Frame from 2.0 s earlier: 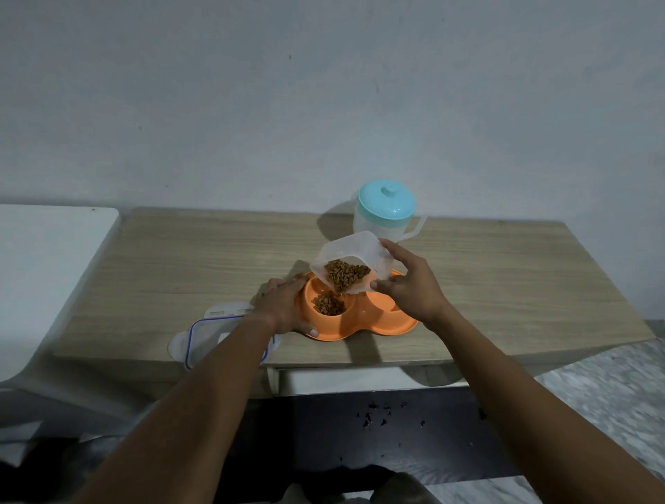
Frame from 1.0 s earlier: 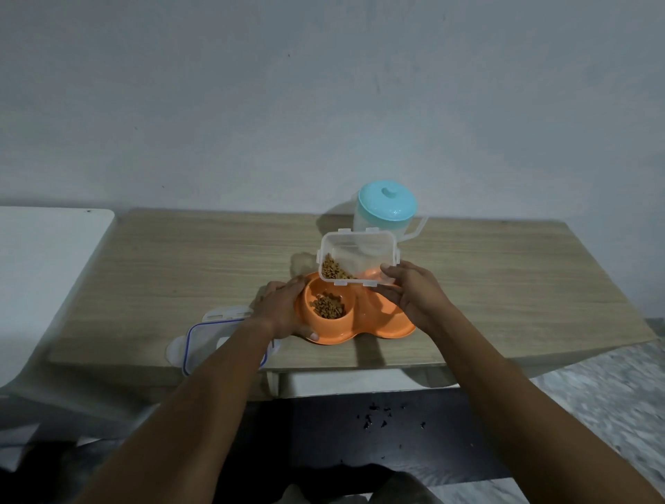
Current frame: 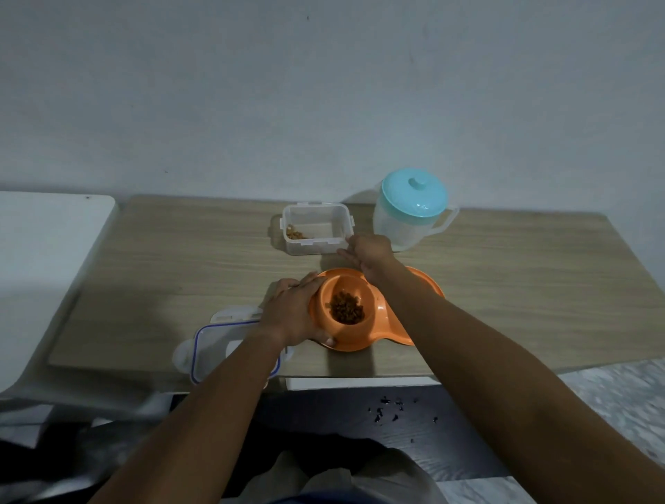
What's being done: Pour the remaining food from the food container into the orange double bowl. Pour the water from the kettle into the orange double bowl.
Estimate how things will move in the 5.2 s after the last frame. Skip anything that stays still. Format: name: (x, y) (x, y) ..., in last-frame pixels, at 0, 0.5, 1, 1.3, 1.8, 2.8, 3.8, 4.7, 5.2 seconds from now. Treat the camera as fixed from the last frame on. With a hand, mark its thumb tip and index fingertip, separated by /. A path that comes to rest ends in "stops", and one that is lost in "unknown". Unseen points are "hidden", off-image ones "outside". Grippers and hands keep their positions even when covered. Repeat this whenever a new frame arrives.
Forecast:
plastic kettle with blue lid: (410, 209) (410, 209) (410, 209) (410, 209) (411, 210) (479, 249) (494, 276) (500, 269) (505, 265)
left hand: (336, 342)/(324, 271) (339, 345)/(331, 278) (374, 337)/(345, 265) stops
right hand: (344, 242)/(345, 240) (397, 281)/(400, 263) (414, 306)/(430, 277) (427, 287)/(432, 268) (449, 183)/(443, 199) (500, 214)/(495, 240) (463, 255)/(512, 259) (464, 254)/(517, 247) (468, 251)/(525, 241)

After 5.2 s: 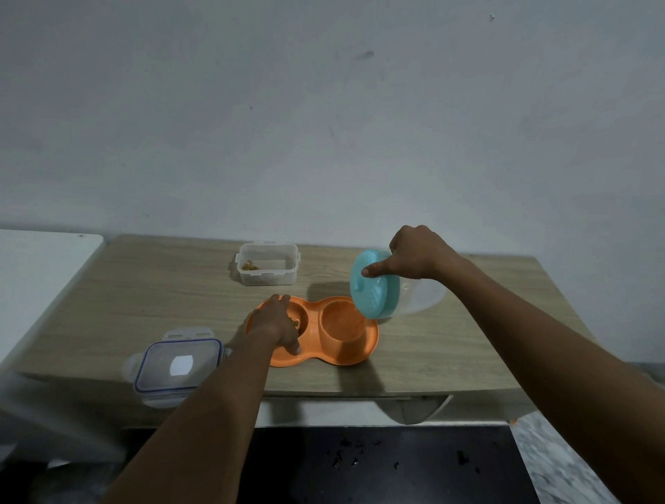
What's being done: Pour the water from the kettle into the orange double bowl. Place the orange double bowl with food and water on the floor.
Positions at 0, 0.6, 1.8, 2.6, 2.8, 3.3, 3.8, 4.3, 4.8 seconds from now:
orange double pet bowl: (314, 330) (314, 330) (314, 330) (314, 330) (314, 330) (314, 330) (314, 330) (316, 332) (371, 338)
plastic kettle with blue lid: (396, 285) (395, 285) (400, 282) (360, 256) (340, 253) (336, 249) stops
left hand: (299, 353)/(283, 293) (299, 352)/(283, 293) (300, 354)/(283, 293) (301, 350)/(285, 291) (299, 350)/(284, 291) (299, 352)/(283, 293) (274, 313)/(251, 300) (266, 316)/(260, 308) (321, 315)/(316, 303)
right hand: (362, 272)/(404, 264) (361, 273)/(402, 267) (375, 267)/(421, 261) (372, 236)/(395, 256) (354, 234)/(374, 251) (364, 235)/(372, 249) (368, 318)/(371, 324) (366, 327)/(375, 331) (431, 347)/(434, 348)

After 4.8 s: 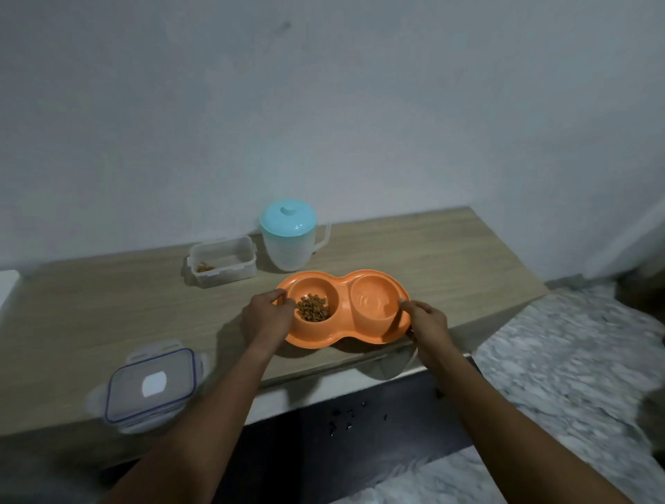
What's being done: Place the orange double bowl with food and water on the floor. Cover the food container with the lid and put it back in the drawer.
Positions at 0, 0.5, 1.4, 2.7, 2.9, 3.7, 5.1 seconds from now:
orange double pet bowl: (344, 308) (511, 313) outside (505, 327) stops
left hand: (293, 297)/(285, 287) (476, 302)/(455, 285) (663, 279)/(637, 269) (493, 333)/(486, 328) (488, 333)/(481, 329) (559, 267)/(548, 253) (344, 326)/(328, 311)
right hand: (399, 303)/(401, 304) (581, 318)/(575, 317) outside (522, 323)/(520, 322) (519, 323)/(518, 321) (576, 268)/(571, 264) (370, 303)/(362, 295)

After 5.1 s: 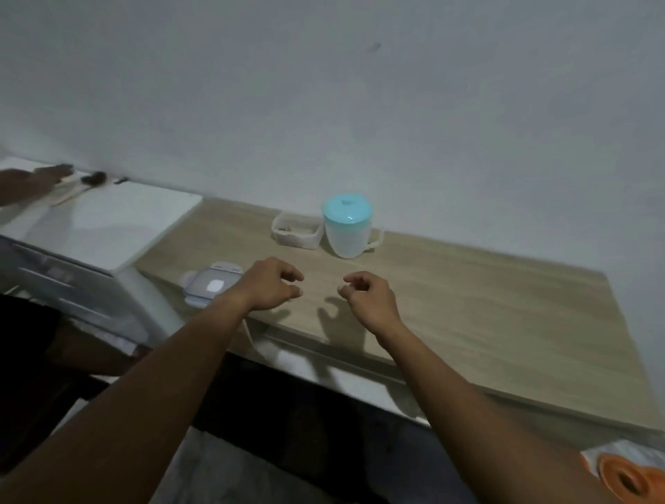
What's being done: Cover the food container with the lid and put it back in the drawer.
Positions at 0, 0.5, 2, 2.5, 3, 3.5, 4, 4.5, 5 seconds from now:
clear plastic food container: (298, 231) (298, 231) (292, 231) (264, 253) (260, 256) stops
clear container lid with blue seal: (213, 285) (201, 278) (276, 211) (246, 234) (243, 239) (244, 241) stops
left hand: (303, 292)/(304, 278) (205, 275)/(209, 263) (270, 224)/(273, 216) (242, 247)/(246, 236) (238, 248)/(242, 243) (238, 251)/(240, 253) (235, 251)/(237, 252) (232, 268)/(257, 232) (230, 268)/(255, 232)
right hand: (338, 288)/(340, 281) (242, 284)/(244, 283) (304, 234)/(311, 226) (275, 258)/(291, 247) (270, 259)/(283, 253) (271, 264)/(282, 256) (271, 263)/(278, 258) (262, 278)/(286, 239) (261, 279)/(282, 243)

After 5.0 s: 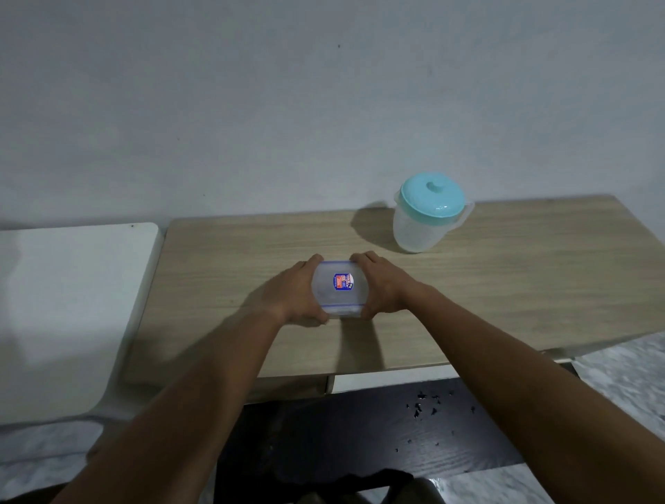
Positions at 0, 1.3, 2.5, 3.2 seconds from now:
clear plastic food container: (341, 291) (480, 400) (378, 372) (372, 368)
clear container lid with blue seal: (342, 284) (477, 389) (376, 365) (371, 361)
left hand: (329, 323)/(322, 258) (470, 434)/(417, 395) (372, 386)/(361, 371) (372, 389)/(354, 378)
right hand: (362, 318)/(354, 259) (491, 418)/(490, 375) (388, 379)/(395, 361) (388, 384)/(399, 360)

